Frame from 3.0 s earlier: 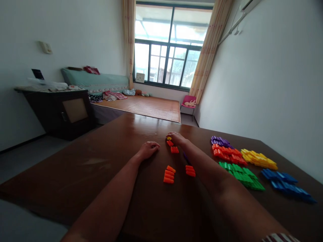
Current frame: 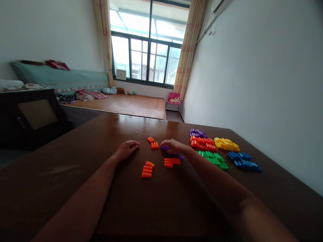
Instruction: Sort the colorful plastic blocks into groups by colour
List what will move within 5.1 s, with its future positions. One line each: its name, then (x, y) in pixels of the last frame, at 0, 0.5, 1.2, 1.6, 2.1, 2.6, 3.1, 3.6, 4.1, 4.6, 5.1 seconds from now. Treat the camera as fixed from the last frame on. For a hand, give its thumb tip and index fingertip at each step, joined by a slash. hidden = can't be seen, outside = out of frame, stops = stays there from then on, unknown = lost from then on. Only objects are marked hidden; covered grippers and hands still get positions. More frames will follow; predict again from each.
purple two-peg block: (165, 147) (198, 130) hidden hidden hidden hidden hidden hidden hidden hidden hidden
orange three-peg block: (154, 145) (154, 145) (154, 145) (158, 148) (207, 142) hidden hidden hidden hidden hidden hidden
orange three-peg block: (147, 172) (147, 172) (147, 172) (147, 172) (147, 172) (147, 172) (147, 175) (167, 174) (209, 142) hidden hidden
orange three-peg block: (169, 163) (169, 163) (169, 163) (169, 163) (169, 163) (169, 163) (169, 163) (169, 163) (169, 163) (169, 163) (169, 170)
right hand: (169, 152)/(160, 147) (197, 132)/(196, 128) (165, 139)/(164, 137) (159, 151)/(156, 146) (206, 145)/(204, 142) (186, 146)/(183, 145) (150, 183)/(141, 177) (171, 180)/(162, 175) (210, 144)/(206, 141) (184, 153)/(182, 151) (171, 178)/(164, 169)

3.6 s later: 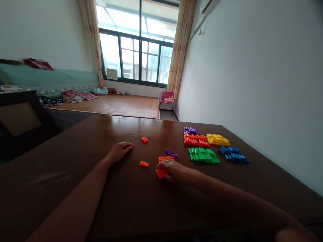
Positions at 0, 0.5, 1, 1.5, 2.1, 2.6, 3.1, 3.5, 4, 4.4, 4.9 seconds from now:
orange three-peg block: (161, 173) (201, 139) hidden hidden hidden hidden hidden hidden hidden hidden hidden
orange three-peg block: (163, 159) (163, 159) (163, 159) (163, 169) (205, 138) (204, 139) hidden hidden hidden hidden hidden
orange two-peg block: (171, 159) (171, 159) (171, 159) (171, 159) (171, 159) (171, 159) (171, 159) (168, 162) (184, 140) (195, 138) hidden
right hand: (166, 178)/(156, 174) (202, 141)/(199, 138) (178, 151)/(176, 149) (165, 176)/(158, 168) (206, 139)/(209, 139) (208, 139)/(208, 142) (170, 154)/(169, 152) (168, 166)/(165, 165) (184, 146)/(181, 138) (195, 141)/(192, 135) (143, 170)/(139, 166)

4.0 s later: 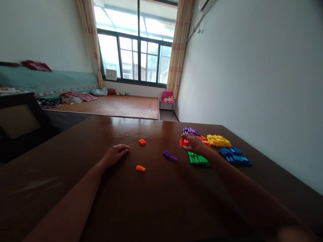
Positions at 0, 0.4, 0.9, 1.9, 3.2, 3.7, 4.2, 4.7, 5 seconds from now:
orange two-peg block: (184, 143) (195, 139) hidden hidden hidden hidden hidden hidden hidden
orange single-peg block: (140, 168) (140, 168) (141, 168) (192, 139) hidden hidden hidden hidden hidden
orange two-peg block: (142, 142) (142, 142) (142, 142) (142, 142) (177, 137) (197, 136) hidden hidden hidden
purple two-peg block: (167, 155) (167, 155) (167, 155) (167, 155) (167, 155) (167, 155) (166, 153) (172, 143) (200, 127)
right hand: (184, 148)/(181, 140) (196, 143)/(192, 137) (140, 175)/(135, 171) (191, 142)/(188, 134) (177, 140)/(175, 135) (198, 139)/(195, 136) (167, 159)/(161, 154) (171, 149)/(168, 144) (196, 130)/(195, 127)

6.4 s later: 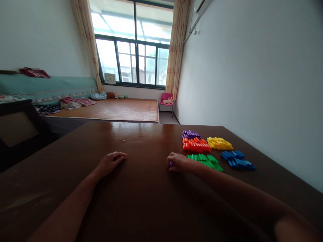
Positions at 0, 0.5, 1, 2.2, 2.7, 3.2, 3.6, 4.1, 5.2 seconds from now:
purple single-peg block: (171, 164) (196, 131) hidden hidden hidden hidden hidden hidden hidden
group of green blocks: (205, 161) (205, 161) (205, 161) (205, 161) (205, 161) (206, 162) (203, 162) (185, 170) hidden
group of blue blocks: (238, 160) (238, 160) (238, 160) (238, 160) (238, 158) (235, 158) (223, 161) (195, 167) (123, 159)
left hand: (125, 158)/(126, 157) (125, 157)/(126, 157) (126, 157)/(126, 157) (139, 154)/(137, 153) (193, 166)/(189, 152) (194, 169)/(189, 153) (195, 174)/(191, 153) (184, 180)/(183, 158) unknown
right hand: (171, 172)/(168, 168) (194, 134)/(193, 125) (194, 136)/(190, 128) (252, 149)/(244, 150) (243, 150)/(236, 149) (239, 152)/(234, 149) (226, 158)/(221, 152) (193, 163)/(191, 158) (148, 184)/(140, 162)

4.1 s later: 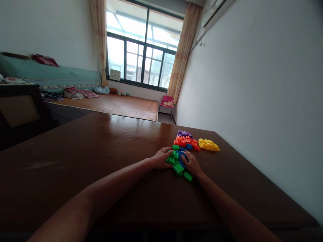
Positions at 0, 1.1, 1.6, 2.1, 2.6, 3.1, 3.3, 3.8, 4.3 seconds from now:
group of green blocks: (175, 161) hidden (126, 146) (125, 146) (128, 145) (122, 155) (119, 158) (119, 158) hidden
group of blue blocks: (183, 157) (125, 142) (130, 142) (134, 141) (134, 141) (140, 155) (138, 157) (138, 157) hidden
group of orange blocks: (187, 143) (187, 143) (187, 143) (183, 141) (162, 143) (136, 145) (130, 148) (129, 141) (129, 141)
right hand: (182, 156)/(181, 153) (143, 165)/(138, 149) (136, 150)/(136, 144) (191, 136)/(191, 136) (167, 141)/(168, 140) (137, 141)/(137, 136) (128, 133)/(127, 129) (206, 132)/(202, 131) (216, 140)/(214, 139)

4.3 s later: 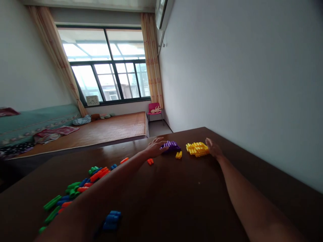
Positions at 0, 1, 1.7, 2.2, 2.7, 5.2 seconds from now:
group of purple blocks: (171, 147) hidden (129, 189) (103, 196) (139, 197) (139, 197)
group of yellow blocks: (198, 149) (180, 160) (152, 172) (139, 173) (161, 179) (161, 179)
right hand: (207, 141)/(206, 139) (179, 154)/(179, 151) (134, 168)/(139, 163) (76, 186)/(84, 178) outside (157, 155)/(157, 156)

